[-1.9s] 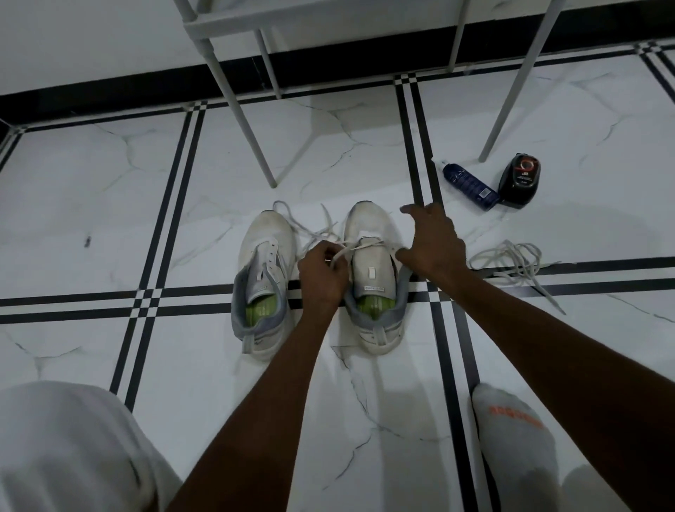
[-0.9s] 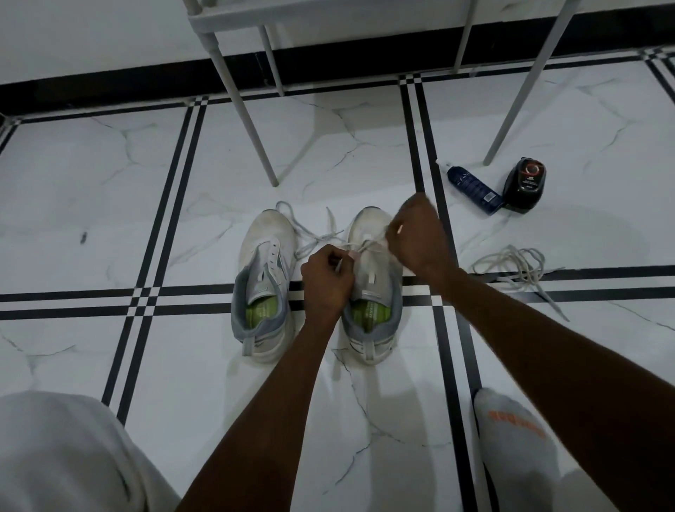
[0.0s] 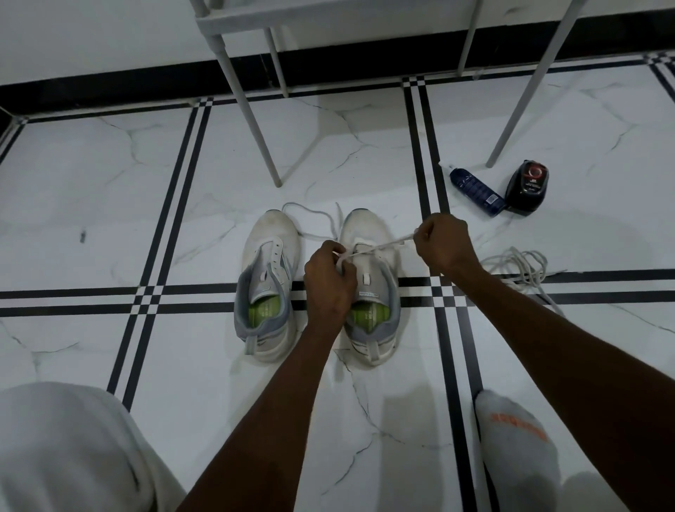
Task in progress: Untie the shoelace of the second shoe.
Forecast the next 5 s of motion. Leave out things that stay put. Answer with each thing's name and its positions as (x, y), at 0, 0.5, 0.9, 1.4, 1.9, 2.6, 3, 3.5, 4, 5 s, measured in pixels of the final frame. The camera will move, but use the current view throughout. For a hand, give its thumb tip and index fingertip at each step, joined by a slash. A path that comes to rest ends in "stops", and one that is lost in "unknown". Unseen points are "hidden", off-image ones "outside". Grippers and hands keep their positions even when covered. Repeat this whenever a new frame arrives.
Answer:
off-white shoelace: (369, 247) (350, 252) (380, 238) (391, 245) (349, 255) (351, 258) (355, 256) (381, 248) (377, 249) (376, 251)
left hand: (345, 262)/(344, 255) (350, 259)/(345, 259) (345, 266)/(343, 263) (341, 271)/(337, 267) (339, 263)/(343, 255) (345, 269)/(349, 262) (346, 270)/(352, 263) (343, 274)/(348, 271) (343, 273)/(347, 270) (347, 274)/(348, 252)
right hand: (422, 226)/(425, 239) (362, 258)/(364, 256) (460, 189)/(466, 190) (435, 208)/(436, 221) (357, 253)/(364, 255) (373, 248)/(367, 246) (362, 253)/(360, 246) (400, 202)/(406, 196) (410, 206)/(412, 206) (354, 213)/(358, 224)

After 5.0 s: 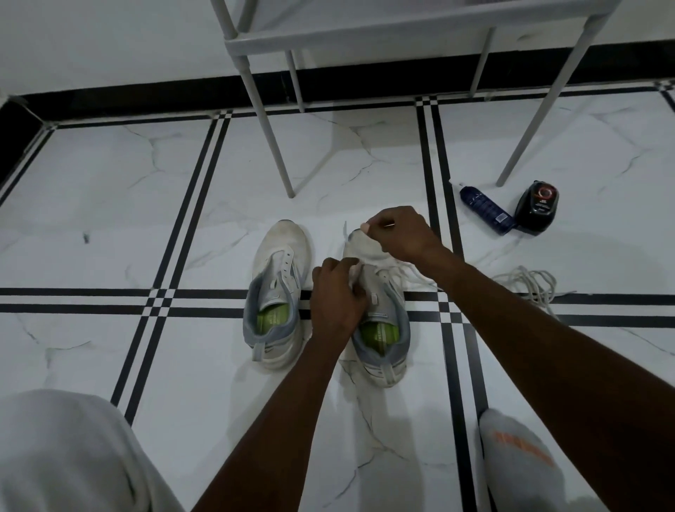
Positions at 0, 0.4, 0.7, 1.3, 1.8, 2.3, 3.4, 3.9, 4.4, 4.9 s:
off-white shoelace: (385, 264) (383, 262) (375, 249) (371, 240) (357, 233) (356, 230) (327, 236) (361, 231) (376, 218) (413, 119)
left hand: (355, 286)/(357, 264) (365, 269)/(371, 266) (334, 249)/(344, 246) (371, 270)/(372, 269) (335, 245)/(330, 239) (375, 262)/(378, 261) (282, 219)/(282, 219) (355, 242)/(348, 233) (371, 224)/(364, 225) (394, 79)/(389, 82)
right hand: (364, 226)/(368, 237) (378, 296)/(395, 292) (398, 280)/(405, 275) (389, 273)/(407, 283) (393, 283)/(404, 282) (384, 267)/(399, 276) (401, 276)/(415, 287) (396, 274)/(412, 287) (395, 255)/(409, 238) (413, 156)/(404, 153)

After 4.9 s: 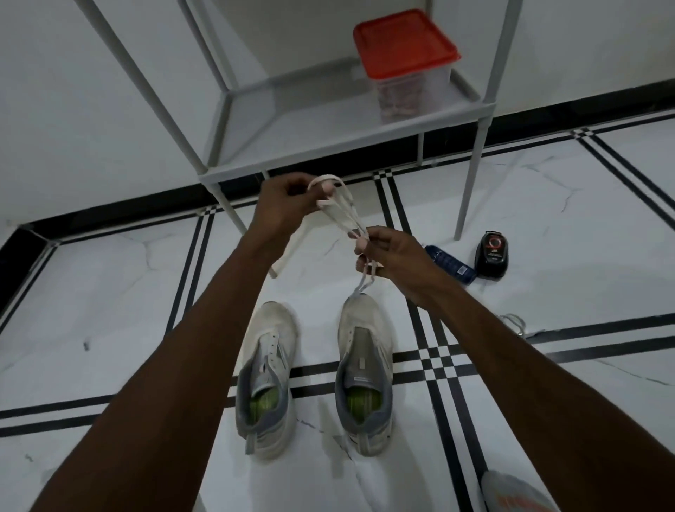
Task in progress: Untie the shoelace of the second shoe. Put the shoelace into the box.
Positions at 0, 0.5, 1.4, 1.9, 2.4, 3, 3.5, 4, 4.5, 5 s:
white sneaker with green insole: (364, 373) (364, 373) (364, 373) (318, 366) (319, 375) stops
off-white shoelace: (350, 220) (470, 295) (487, 328) stops
clear plastic box: (409, 90) (409, 90) (409, 90) (409, 90) (409, 90) (409, 90) (404, 91) (326, 176) (347, 263) (381, 298)
red plastic lid: (404, 43) (404, 43) (404, 43) (404, 43) (404, 43) (404, 43) (397, 45) (321, 106) (351, 240) (381, 280)
left hand: (331, 190)/(329, 191) (448, 294)/(456, 288) (392, 302)/(389, 294) (314, 335)/(304, 319) (331, 242)/(327, 242) (358, 65)/(356, 76) (360, 73)/(368, 63) (269, 96)/(269, 79) (311, 253)/(297, 232) (363, 276)/(349, 280)
right hand: (360, 244)/(353, 240) (483, 275)/(478, 271) (424, 319)/(431, 325) (323, 342)/(340, 328) (353, 246)/(366, 241) (457, 23)/(470, 38) (432, 22)/(429, 32) (370, 103)/(364, 94) (396, 254)/(398, 238) (405, 284)/(405, 273)

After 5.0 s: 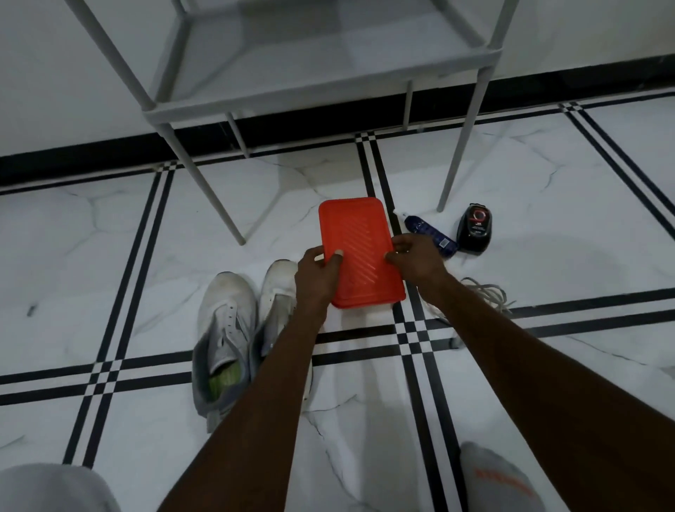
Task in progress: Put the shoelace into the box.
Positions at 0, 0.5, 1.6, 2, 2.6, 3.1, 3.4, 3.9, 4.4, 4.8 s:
off-white shoelace: (480, 299) (480, 299) (480, 299) (480, 299) (480, 299) (462, 314) (424, 235) (345, 257) hidden hidden
off-white shoelace: (487, 300) (487, 300) (487, 300) (487, 300) (487, 300) (468, 318) (428, 242) (350, 262) hidden hidden
red plastic lid: (361, 251) (336, 219) (272, 253) (289, 240) (295, 245) (297, 248) (291, 242) (280, 258) (354, 241) (364, 248)
white shoelace: hidden hidden (357, 259) (376, 354) stops
white shoelace: hidden hidden (364, 266) (385, 362) (368, 349) stops
left hand: (342, 246)/(326, 250) (307, 226)/(303, 223) (254, 267)/(259, 262) (273, 255)/(276, 247) (280, 259)/(282, 249) (281, 262)/(284, 252) (274, 255)/(277, 247) (260, 269)/(264, 262) (315, 243)/(317, 241) (331, 248)/(328, 245)
right hand: (387, 255)/(388, 244) (399, 220)/(391, 217) (347, 263)/(346, 256) (370, 351)/(375, 349) (448, 330)/(460, 273) (469, 312)/(465, 308) (430, 229)/(421, 222) (345, 269)/(349, 259) (385, 236)/(384, 229) (395, 248)/(394, 240)

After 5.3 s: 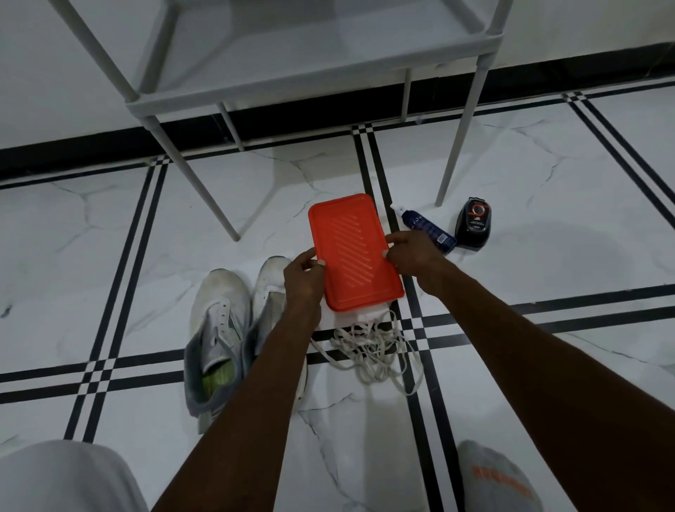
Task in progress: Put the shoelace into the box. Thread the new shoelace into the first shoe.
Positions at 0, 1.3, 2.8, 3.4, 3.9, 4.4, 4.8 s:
clear plastic box: (356, 269) outside (379, 16) stops
red plastic lid: (354, 251) outside hidden hidden outside stops
white shoelace: (372, 347) hidden (367, 339) (396, 325) (397, 309) (395, 292) (400, 288)
white shoelace: (365, 345) hidden (364, 346) (398, 332) (385, 317) stops
left hand: (321, 264)/(316, 251) outside (342, 327)/(344, 311) (363, 344)/(355, 335) (274, 194)/(277, 188) (363, 246)/(368, 244) (381, 258)/(380, 258)
right hand: (383, 254)/(383, 243) outside (361, 359)/(360, 320) (398, 310)/(400, 293) (372, 252)/(367, 259) (358, 230)/(361, 238) (374, 236)/(382, 246)

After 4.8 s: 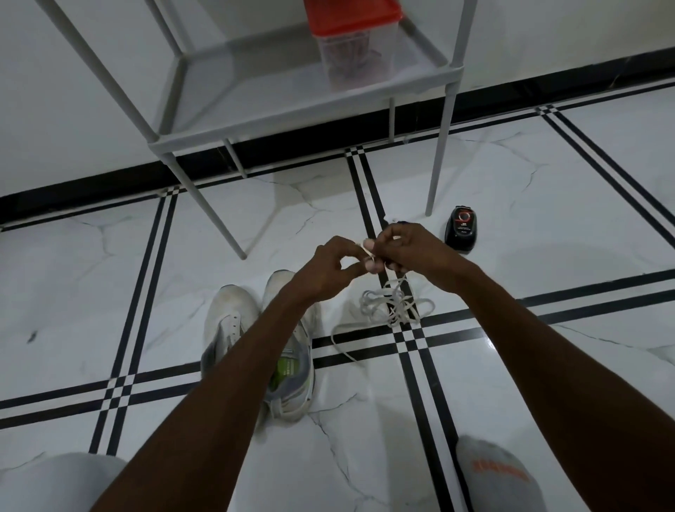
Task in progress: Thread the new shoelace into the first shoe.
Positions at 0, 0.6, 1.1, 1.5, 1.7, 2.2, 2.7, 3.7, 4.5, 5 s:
white sneaker with green insole: (292, 348) (292, 348) (292, 348) (292, 348) (292, 348) (292, 348) (292, 348) (292, 348) (360, 338) (383, 332)
white shoelace: (392, 287) (391, 291) (364, 276) (328, 203) (301, 166) (282, 170) (324, 231) (329, 278) (375, 273) (363, 263)
white shoelace: (380, 307) (380, 307) (380, 307) (380, 307) (380, 307) (369, 308) (422, 294) (428, 291) stops
left hand: (375, 262)/(374, 262) (353, 229)/(360, 227) (346, 233)/(345, 233) (271, 166)/(285, 176) (240, 110)/(256, 130) (193, 75)/(214, 77) (284, 153)/(301, 169) (291, 253)/(280, 266) (344, 311)/(340, 295) (300, 281)/(289, 274)
right hand: (366, 241)/(374, 251) (361, 242)/(362, 248) (369, 238)/(372, 250) (385, 236)/(386, 249) (393, 242)/(391, 252) (374, 287)/(373, 292) (406, 310)/(406, 305) (316, 255)/(310, 262) (382, 280)/(374, 277) (364, 257)/(359, 251)

